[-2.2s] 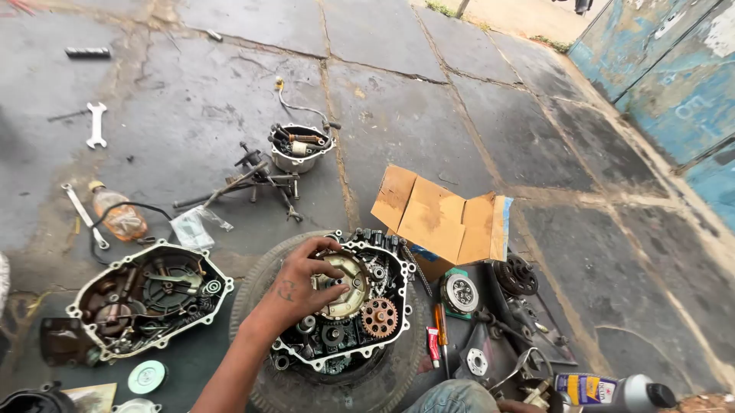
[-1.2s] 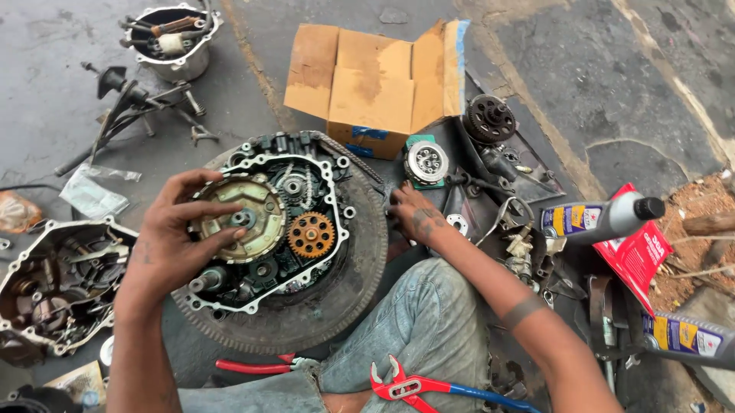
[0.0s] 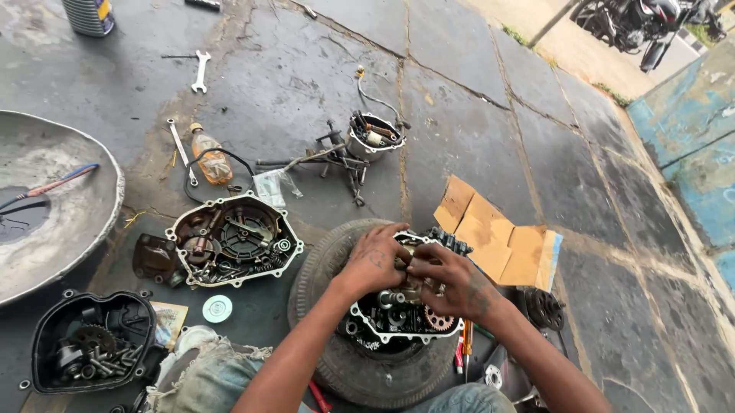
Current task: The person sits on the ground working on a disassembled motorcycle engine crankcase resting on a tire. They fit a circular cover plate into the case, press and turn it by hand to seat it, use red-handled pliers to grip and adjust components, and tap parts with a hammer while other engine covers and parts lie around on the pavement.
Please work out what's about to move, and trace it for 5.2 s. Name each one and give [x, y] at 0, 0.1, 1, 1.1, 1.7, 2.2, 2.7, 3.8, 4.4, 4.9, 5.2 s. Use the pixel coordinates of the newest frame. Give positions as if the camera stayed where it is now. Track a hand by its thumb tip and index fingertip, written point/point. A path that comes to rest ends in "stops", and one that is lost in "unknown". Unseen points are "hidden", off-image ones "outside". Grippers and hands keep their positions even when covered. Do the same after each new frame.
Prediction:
left hand: [401, 278]/[409, 265] [402, 279]/[410, 268] [403, 283]/[412, 271] [405, 285]/[413, 271] [403, 275]/[426, 230] [404, 276]/[423, 230] [404, 287]/[414, 235] [407, 286]/[420, 243] stops
right hand: [421, 284]/[409, 268] [416, 291]/[408, 272] [421, 278]/[431, 277] [420, 275]/[431, 274] [425, 285]/[425, 274] [424, 285]/[429, 273] [426, 289]/[432, 282] [425, 287]/[421, 273] [424, 284]/[431, 278] stops

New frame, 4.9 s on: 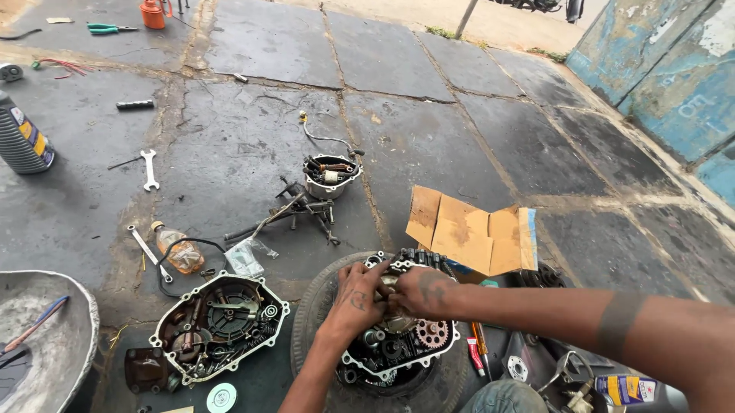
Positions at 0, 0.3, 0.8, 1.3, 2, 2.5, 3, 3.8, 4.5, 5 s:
left hand: [382, 306]/[388, 261] [385, 306]/[389, 261] [367, 303]/[371, 261] [353, 293]/[356, 262] [365, 289]/[366, 253] [374, 298]/[371, 256] [372, 295]/[370, 255] [375, 304]/[376, 261] [373, 305]/[373, 261] [370, 309]/[372, 263]
right hand: [396, 300]/[411, 301] [394, 303]/[412, 299] [382, 298]/[376, 295] [377, 306]/[372, 296] [381, 287]/[386, 285] [381, 292]/[393, 288] [389, 291]/[392, 285] [383, 303]/[393, 300] [388, 301]/[388, 305] [385, 300]/[402, 290]

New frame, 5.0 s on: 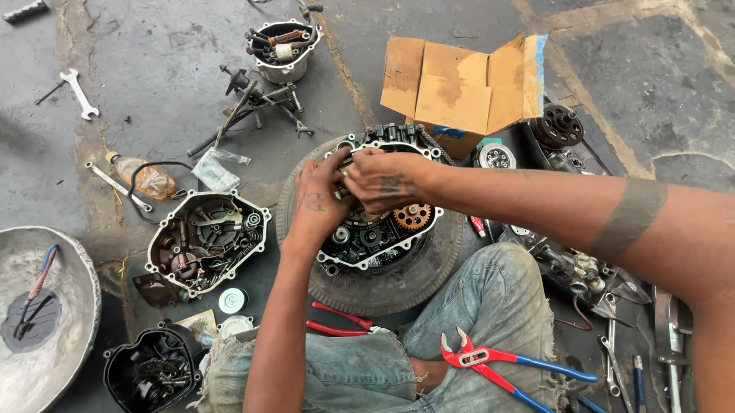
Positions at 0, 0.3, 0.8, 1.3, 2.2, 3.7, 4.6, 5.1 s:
metal timing chain: hidden hidden [428, 141] [415, 120] [451, 156] hidden hidden hidden
left hand: [353, 200]/[347, 149] [365, 199]/[349, 147] [366, 201]/[353, 148] [367, 200]/[355, 147] [369, 203]/[361, 153] [366, 201]/[355, 151] stops
right hand: [367, 188]/[385, 174] [374, 142]/[380, 136] [446, 108]/[451, 112] [423, 63]/[433, 67] [390, 194]/[372, 189] [381, 192]/[375, 188] [384, 192]/[392, 178] [376, 197]/[389, 197]

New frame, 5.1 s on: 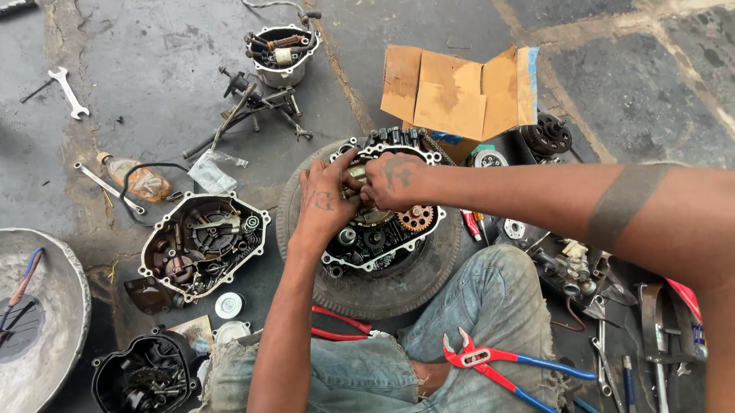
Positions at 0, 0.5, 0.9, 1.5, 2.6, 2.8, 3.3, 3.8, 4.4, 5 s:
left hand: [359, 202]/[355, 152] [363, 203]/[358, 159] [365, 207]/[362, 161] [367, 211]/[363, 165] [366, 209]/[359, 162] [363, 205]/[359, 158] [368, 212]/[360, 164] [361, 206]/[359, 166] [367, 209]/[364, 160] [370, 209]/[364, 163]
right hand: [371, 201]/[384, 201] [385, 198]/[381, 192] [381, 200]/[402, 189] [377, 204]/[391, 200] [377, 200]/[395, 197] [368, 200]/[386, 200] [375, 195]/[391, 190] [379, 204]/[389, 198] [389, 203]/[402, 203] [385, 203]/[405, 188]

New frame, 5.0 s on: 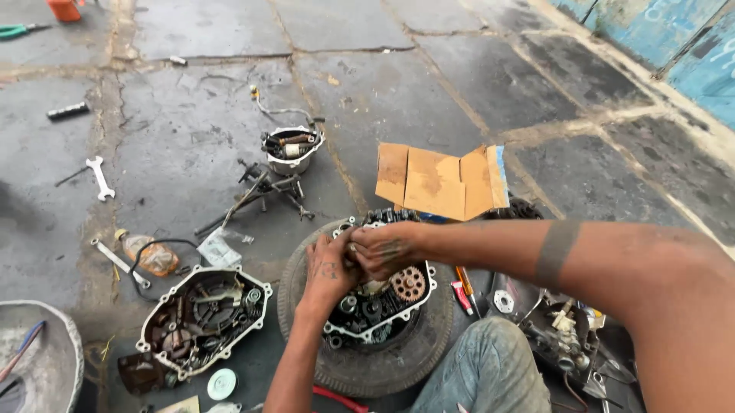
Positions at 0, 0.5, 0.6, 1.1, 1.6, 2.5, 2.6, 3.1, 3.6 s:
right hand: [372, 269]/[390, 255] [374, 271]/[386, 271] [367, 273]/[383, 267] [377, 265]/[386, 251] [380, 268]/[385, 264] [363, 271]/[377, 271] [366, 269]/[378, 266] stops

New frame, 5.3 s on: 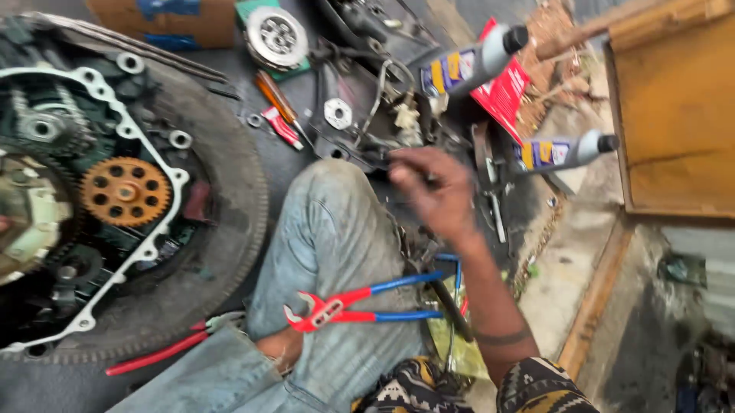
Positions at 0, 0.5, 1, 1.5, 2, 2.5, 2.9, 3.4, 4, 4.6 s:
grey and black patterned rag: hidden hidden outside outside outside outside [66, 177] [130, 146] [132, 199] [110, 163]
right hand: [399, 181]/[397, 163] [449, 277]/[451, 268] [294, 331]/[286, 321] outside outside unknown

